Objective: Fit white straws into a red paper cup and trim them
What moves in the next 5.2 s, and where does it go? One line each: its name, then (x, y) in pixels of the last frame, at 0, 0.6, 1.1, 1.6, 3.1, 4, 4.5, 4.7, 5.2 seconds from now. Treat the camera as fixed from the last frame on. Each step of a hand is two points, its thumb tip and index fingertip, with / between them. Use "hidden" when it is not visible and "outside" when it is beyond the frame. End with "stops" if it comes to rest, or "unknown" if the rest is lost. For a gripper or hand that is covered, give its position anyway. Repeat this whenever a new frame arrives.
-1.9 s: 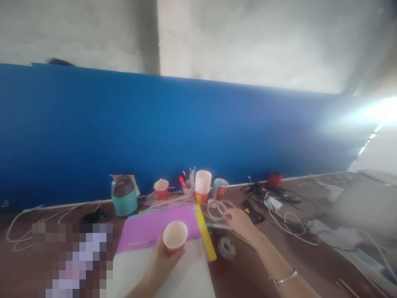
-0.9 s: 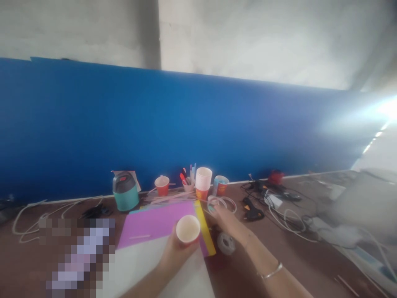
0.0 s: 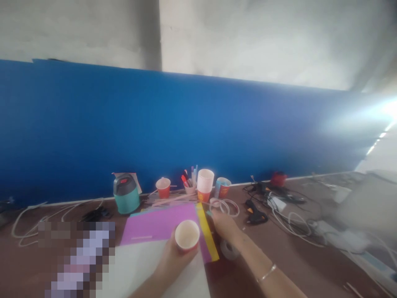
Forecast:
white marker with teal end: (210, 214) (210, 214) (209, 215) (209, 213) hidden (217, 227) (215, 223) stops
left hand: (197, 247)/(188, 226) (196, 244)/(187, 225) (196, 243)/(187, 223) (196, 244)/(189, 224) (196, 247)/(190, 226) (192, 249)/(187, 225) (192, 238)/(196, 238) (192, 239)/(195, 241) (194, 239)/(198, 243)

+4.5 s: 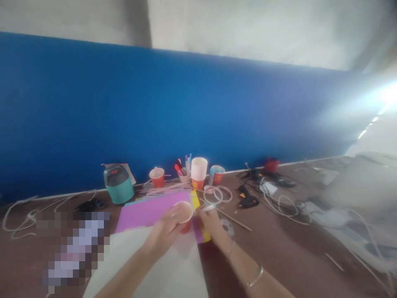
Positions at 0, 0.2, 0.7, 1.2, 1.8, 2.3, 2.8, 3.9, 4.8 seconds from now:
white marker with teal end: (208, 209) (208, 209) (207, 209) (207, 209) (205, 210) (205, 216) (207, 225) (194, 244) (178, 252)
right hand: (199, 210)/(199, 214) (200, 212)/(199, 215) (200, 213)/(201, 218) (200, 215)/(201, 218) (199, 216)/(200, 221) (198, 218)/(198, 222) (200, 225)/(198, 229) (190, 240)/(187, 243) (187, 251)/(176, 240)

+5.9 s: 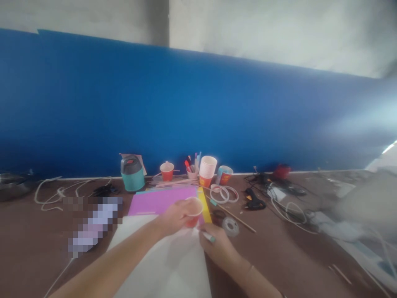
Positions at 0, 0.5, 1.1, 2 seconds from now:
white marker with teal end: (208, 237) (212, 194) (186, 192) (187, 192)
right hand: (203, 234)/(197, 235) (208, 191)/(207, 197) (184, 193)/(185, 196) (184, 193)/(185, 197)

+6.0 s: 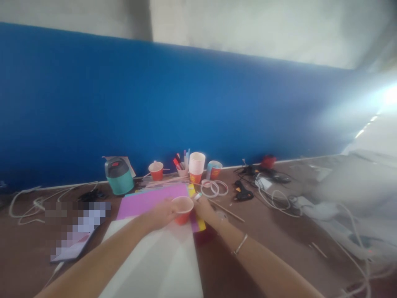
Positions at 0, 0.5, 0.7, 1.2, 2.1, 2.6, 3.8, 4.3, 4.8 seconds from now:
red paper cup: (182, 209) (182, 209) (182, 210) (161, 191) (153, 194) stops
white marker with teal end: (197, 197) (202, 203) (203, 205) (216, 196) (196, 215) (200, 212) (205, 209) (203, 206) (184, 173)
red paper cup with white straws: (156, 171) (156, 171) (156, 171) (156, 171) (156, 171) (156, 171) (156, 171) (156, 171) (138, 175)
left hand: (182, 211)/(185, 214) (184, 211)/(187, 216) (183, 212)/(185, 216) (161, 193)/(162, 191) (161, 206)/(167, 198) (175, 239)/(176, 218) (171, 215)/(174, 207) (138, 197)/(136, 192) (144, 176)/(148, 176)
right hand: (191, 199)/(194, 204) (196, 205)/(198, 210) (196, 207)/(197, 213) (213, 191)/(210, 196) (194, 215)/(189, 212) (196, 216)/(192, 209) (197, 212)/(196, 206) (200, 213)/(195, 204) (186, 182)/(182, 186)

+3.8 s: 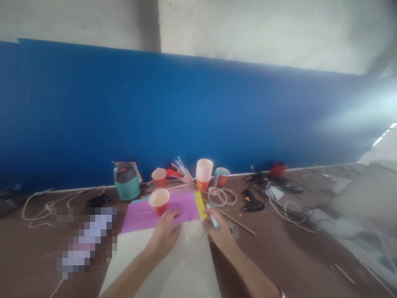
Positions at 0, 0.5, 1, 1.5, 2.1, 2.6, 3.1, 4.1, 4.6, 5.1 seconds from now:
red paper cup: (159, 202) (159, 202) (159, 202) (159, 202) (159, 202) (159, 202) (159, 202) (160, 196) (156, 182) (156, 182)
white marker with teal end: (213, 219) (211, 215) (191, 179) (174, 166) (193, 181) (199, 190) (203, 198) (207, 202) hidden hidden
red paper cup with white straws: (159, 178) (159, 178) (145, 181) stops
left hand: (178, 224)/(181, 216) (146, 204)/(143, 199) (151, 182)/(154, 182) (175, 179)/(175, 175) (177, 186)/(183, 183) (181, 236)/(187, 230) (172, 229)/(174, 224) (163, 210)/(158, 193) (146, 197)/(148, 195) (152, 199)/(158, 194)
right hand: (206, 222)/(204, 215) (209, 224)/(203, 214) (193, 189)/(189, 193) (178, 181)/(175, 175) (202, 189)/(195, 179) (213, 212)/(207, 196) (210, 207)/(206, 203) (218, 203)/(213, 200) (185, 182)/(177, 176) (162, 187)/(158, 181)

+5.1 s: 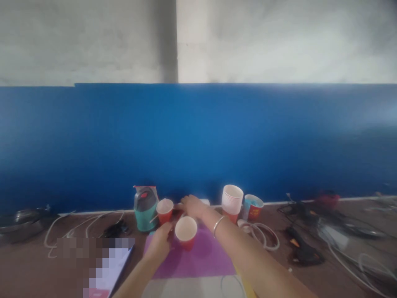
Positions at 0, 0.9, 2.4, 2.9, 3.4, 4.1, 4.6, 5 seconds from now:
red paper cup: (186, 233) (186, 233) (186, 233) (186, 233) (186, 233) (186, 233) (186, 233) (219, 267)
small pale pink pen holder: (204, 203) hidden (223, 205) (223, 205) (223, 205) hidden hidden hidden
left hand: (172, 233)/(178, 227) (169, 237)/(176, 229) (166, 209)/(169, 208) unknown
right hand: (182, 217)/(177, 209) (202, 214)/(201, 208) (196, 226)/(188, 220) (195, 226)/(188, 220) (192, 223)/(181, 221) (204, 204)/(196, 199) (277, 289)/(268, 286) (272, 286)/(259, 278)

